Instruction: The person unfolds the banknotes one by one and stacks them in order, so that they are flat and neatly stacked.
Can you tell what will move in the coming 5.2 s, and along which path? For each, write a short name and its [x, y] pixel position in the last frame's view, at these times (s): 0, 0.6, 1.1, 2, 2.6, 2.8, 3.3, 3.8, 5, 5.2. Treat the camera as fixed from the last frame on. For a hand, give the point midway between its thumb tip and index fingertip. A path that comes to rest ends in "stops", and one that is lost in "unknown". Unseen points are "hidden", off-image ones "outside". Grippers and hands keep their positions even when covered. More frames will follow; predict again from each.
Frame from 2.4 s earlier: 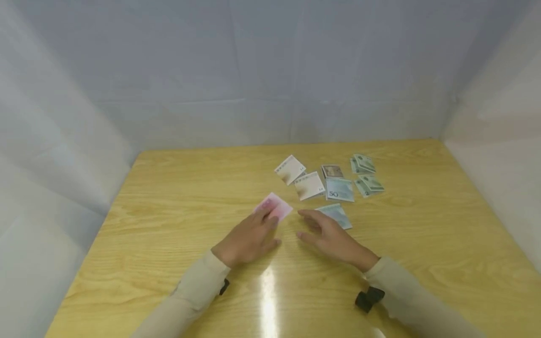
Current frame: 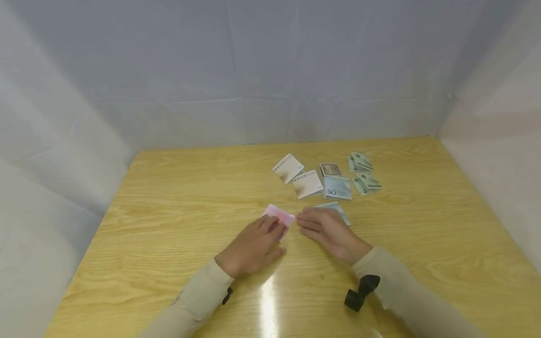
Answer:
pink 100 banknote: [278, 221] [282, 223] [282, 222] [290, 215] stops
left hand: [278, 234] [279, 235] [281, 236] [288, 231] [279, 216] [274, 211] [273, 209] [274, 208] [284, 207] [285, 208]

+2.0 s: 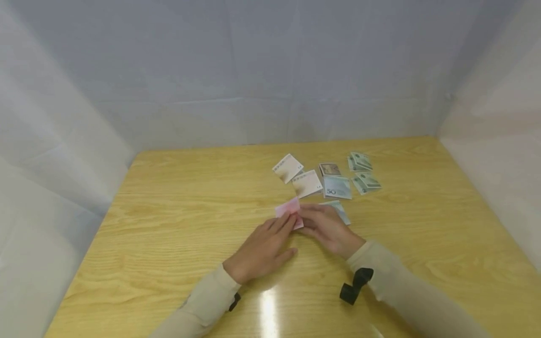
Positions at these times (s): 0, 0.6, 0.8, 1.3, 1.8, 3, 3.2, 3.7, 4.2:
left hand: [287, 230] [279, 215] [274, 210] [273, 208] [274, 208] [284, 207] stops
right hand: [289, 208] [297, 207] [298, 207] [299, 207] [300, 210] [288, 213] stops

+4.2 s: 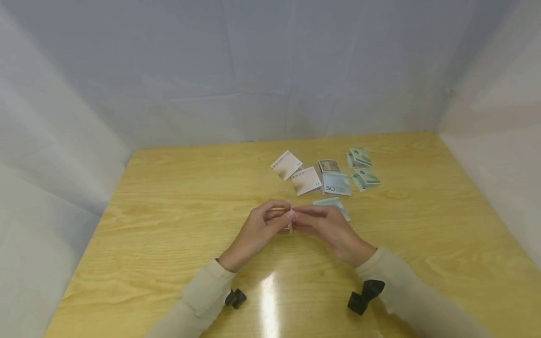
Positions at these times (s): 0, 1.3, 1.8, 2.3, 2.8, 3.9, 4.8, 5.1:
pink 100 banknote: [291, 217] [292, 221] [294, 230] [292, 234] [293, 238] [298, 251] stops
left hand: [285, 209] [277, 218] [267, 224] [260, 226] [257, 232] [263, 252] [261, 257] [260, 258]
right hand: [286, 212] [293, 215] [306, 221] [310, 226] [313, 232] [318, 246] stops

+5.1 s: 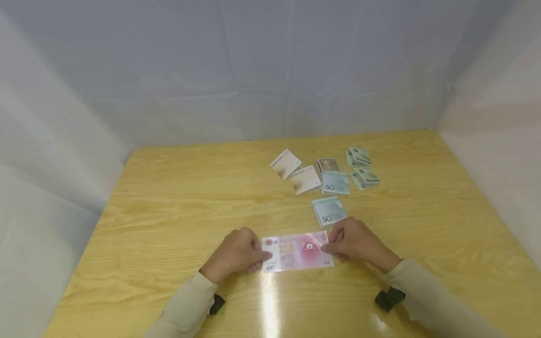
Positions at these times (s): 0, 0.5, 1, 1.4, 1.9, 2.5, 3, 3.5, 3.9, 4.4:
left hand: [259, 257] [259, 256] [259, 247] [262, 240] [267, 236] stops
right hand: [319, 246] [320, 243] [328, 225] [331, 216] [332, 212] [328, 211] stops

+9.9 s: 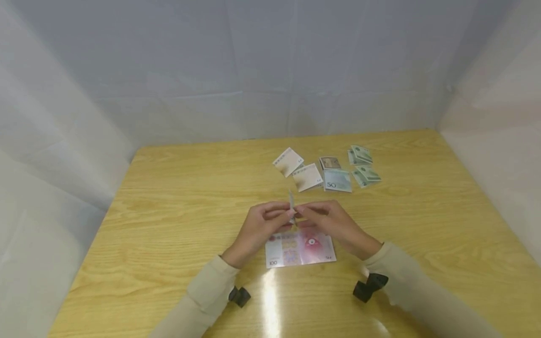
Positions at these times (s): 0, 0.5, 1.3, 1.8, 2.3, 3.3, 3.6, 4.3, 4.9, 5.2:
blue-green 50 banknote: [292, 207] [294, 210] [296, 214] [296, 214] [295, 215] [294, 222] [294, 225] [299, 235] [298, 242] [298, 245]
left hand: [285, 207] [287, 212] [284, 213] [278, 211] [271, 213] [259, 219] [258, 225] [262, 236] [263, 244] [262, 247]
right hand: [289, 207] [289, 208] [294, 211] [299, 210] [304, 210] [313, 216] [314, 220] [317, 229] [316, 237] [316, 240]

